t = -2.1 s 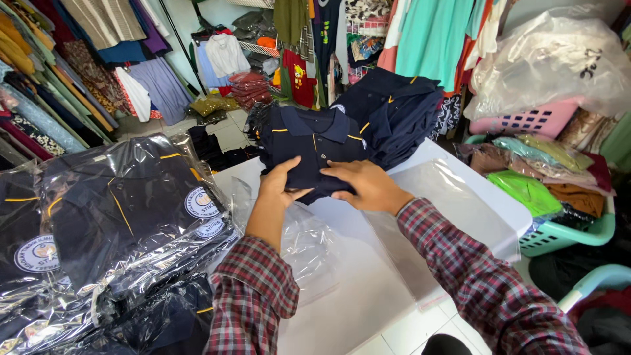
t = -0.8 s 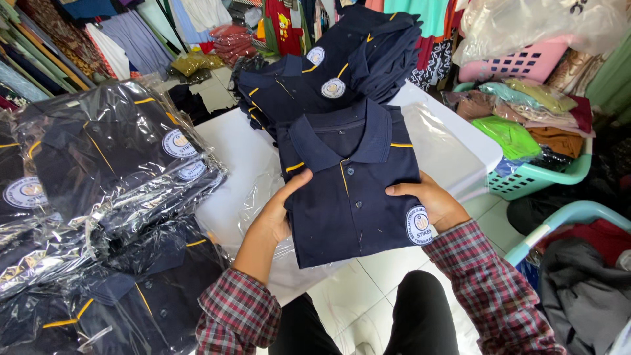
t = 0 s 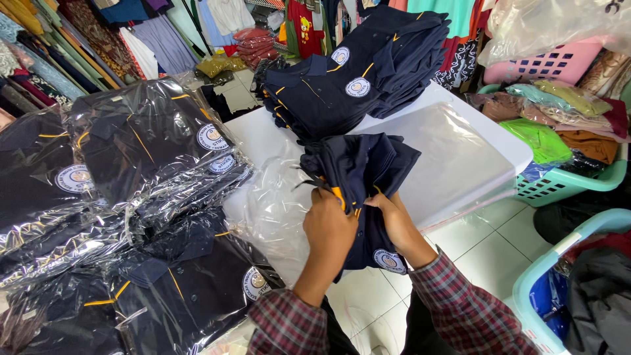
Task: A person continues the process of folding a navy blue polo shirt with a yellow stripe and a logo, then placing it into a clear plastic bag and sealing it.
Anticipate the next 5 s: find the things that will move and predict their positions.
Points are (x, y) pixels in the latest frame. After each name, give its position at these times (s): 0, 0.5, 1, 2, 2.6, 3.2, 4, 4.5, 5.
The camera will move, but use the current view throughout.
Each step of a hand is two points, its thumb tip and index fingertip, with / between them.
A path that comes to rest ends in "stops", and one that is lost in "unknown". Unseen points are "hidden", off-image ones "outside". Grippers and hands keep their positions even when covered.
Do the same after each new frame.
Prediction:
folded navy polo shirt set with yellow stripe: (363, 192) (373, 199) (372, 201) (395, 215) (412, 216) (436, 226) (447, 226) (458, 228) (381, 245)
clear plastic bag: (274, 207) (274, 207) (274, 207) (274, 207) (293, 175) (267, 175) (337, 191) (342, 193) (353, 170)
left hand: (352, 218)/(330, 202) (349, 223)/(357, 194) (359, 237)/(354, 199) (344, 260)/(355, 249) (257, 162)/(252, 156) (298, 210)/(258, 207) (298, 220)/(290, 244) (300, 201)/(306, 200) (333, 192)/(335, 177)
right hand: (362, 200)/(370, 185) (366, 193)/(375, 182) (345, 218)/(364, 183) (379, 224)/(387, 207) (405, 218)/(398, 207) (430, 230)/(428, 215) (445, 234)/(438, 214) (448, 243)/(453, 211) (407, 283)/(380, 231)

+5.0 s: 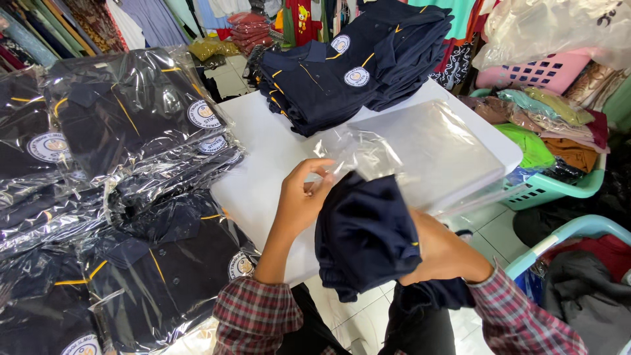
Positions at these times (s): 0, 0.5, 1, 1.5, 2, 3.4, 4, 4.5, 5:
folded navy polo shirt set with yellow stripe: (375, 237) (369, 228) (356, 227) (361, 222) (358, 218) (335, 217) (347, 223) stops
clear plastic bag: (355, 156) (318, 158) (313, 147) (333, 145) (351, 139) (315, 157) (317, 152) (322, 149) (313, 154)
left hand: (329, 181)/(331, 166) (324, 197)/(325, 187) (343, 187)/(351, 176) (316, 219)/(324, 211) (317, 193)/(306, 176) (320, 204)/(325, 202) (324, 195)/(327, 191) (328, 192)/(329, 190) (325, 204)/(328, 207)
right hand: (399, 276)/(375, 222) (379, 269)/(374, 216) (358, 264)/(358, 207) (340, 237)/(354, 199) (331, 229)/(364, 200) (312, 218)/(353, 179) (371, 195)/(375, 193) (336, 209)/(345, 189) (316, 249)/(311, 220)

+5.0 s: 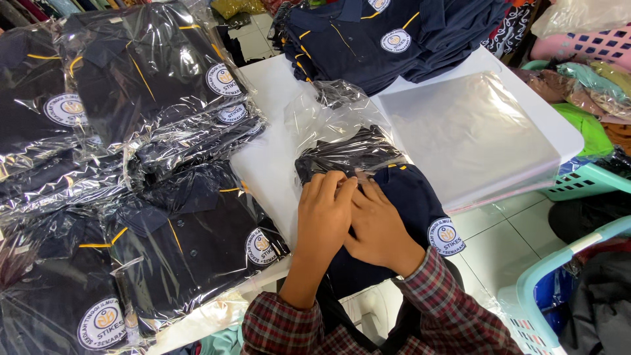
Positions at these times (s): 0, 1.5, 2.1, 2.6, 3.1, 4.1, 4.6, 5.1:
folded navy polo shirt set with yellow stripe: (370, 209) (365, 201) (358, 188) (356, 186) (350, 184) (350, 187) (345, 185) (343, 184)
clear plastic bag: (340, 130) (341, 152) (329, 143) (328, 144) (335, 139) (335, 131) (339, 133) (325, 141)
left hand: (349, 187)/(352, 190) (307, 225)/(306, 204) (292, 210)/(294, 196) (405, 225)/(412, 203) (370, 234)/(395, 203) (389, 187)/(375, 150) (382, 177)/(381, 146) (383, 164)/(374, 143)
right hand: (336, 233)/(333, 201) (377, 259)/(335, 236) (366, 258)/(327, 230) (384, 155)/(378, 137) (394, 170)/(400, 172) (383, 148)/(383, 147) (385, 161)/(383, 162) (394, 168)/(388, 166)

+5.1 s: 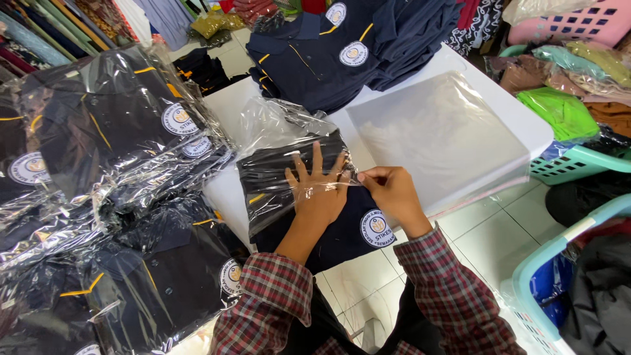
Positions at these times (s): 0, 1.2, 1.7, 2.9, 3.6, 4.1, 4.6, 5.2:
folded navy polo shirt set with yellow stripe: (314, 202) (303, 208) (295, 203) (298, 199) (300, 204) (302, 194) (283, 161) (289, 172)
clear plastic bag: (291, 163) (288, 164) (285, 163) (278, 172) (288, 175) (278, 157) (293, 193) (292, 199)
left hand: (349, 178)/(340, 157) (233, 237)/(234, 217) (239, 235)/(243, 224) (245, 249)/(256, 236) (237, 238)/(243, 211) (235, 206)/(231, 192) (216, 203)/(215, 182) (241, 234)/(229, 215)
right hand: (361, 181)/(356, 179) (305, 263)/(275, 239) (300, 249)/(285, 226) (298, 251)/(277, 223) (361, 190)/(349, 181) (345, 154)/(339, 144) (345, 110)/(340, 105) (358, 110)/(352, 86)

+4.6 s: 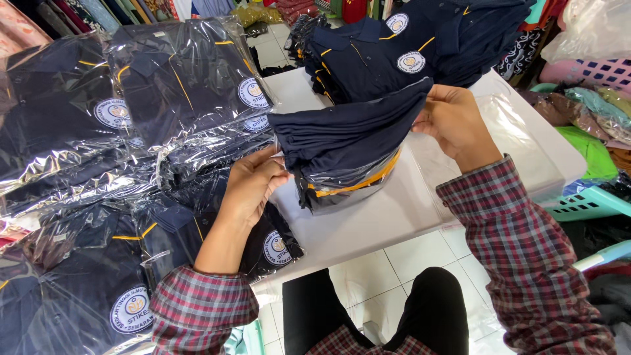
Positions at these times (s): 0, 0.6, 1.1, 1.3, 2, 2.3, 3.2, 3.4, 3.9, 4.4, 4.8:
folded navy polo shirt set with yellow stripe: (347, 146) (355, 156) (344, 138) (344, 138) (347, 159) (346, 164) (354, 141) (354, 139) (358, 140) (367, 136) (367, 141)
clear plastic bag: (350, 177) (353, 181) (345, 173) (348, 176) (349, 174) (348, 169) (354, 145) (354, 142) (357, 140) (366, 143) (367, 144)
left hand: (280, 173)/(278, 155) (303, 205)/(296, 185) (287, 166)/(284, 166) (294, 179)/(291, 176) (282, 157)/(281, 155) (272, 144)/(262, 144) (298, 143)/(267, 114) (303, 143)/(259, 122) (311, 88)/(310, 75) (344, 121)/(354, 98) (354, 120)/(318, 162)
right hand: (413, 109)/(408, 104) (426, 111)/(424, 89) (402, 126)/(406, 114) (384, 140)/(394, 133) (409, 106)/(421, 104) (398, 105)/(395, 92) (423, 84)/(427, 71) (427, 83)/(429, 72) (425, 85)/(425, 74) stops

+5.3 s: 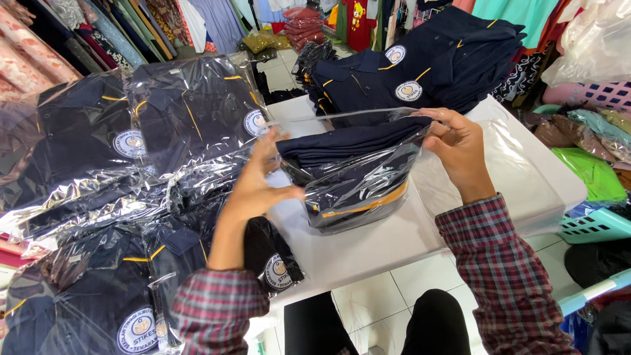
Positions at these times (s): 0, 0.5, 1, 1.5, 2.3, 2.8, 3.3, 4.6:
folded navy polo shirt set with yellow stripe: (355, 173) (357, 207) (364, 238) stops
clear plastic bag: (355, 176) (357, 205) (364, 236) stops
left hand: (307, 199)/(275, 132) (301, 154)/(300, 154) (306, 180)/(308, 181) (294, 182)/(297, 183) (300, 188)/(291, 183) (290, 180)/(290, 180) (290, 181)/(288, 179) (396, 161)/(395, 163)
right hand: (419, 142)/(423, 115) (406, 138)/(414, 123) (399, 163)/(395, 166) (387, 169)/(390, 166) (408, 156)/(397, 165) (394, 168)/(394, 172) (395, 167)/(392, 165) (396, 165)/(392, 162)

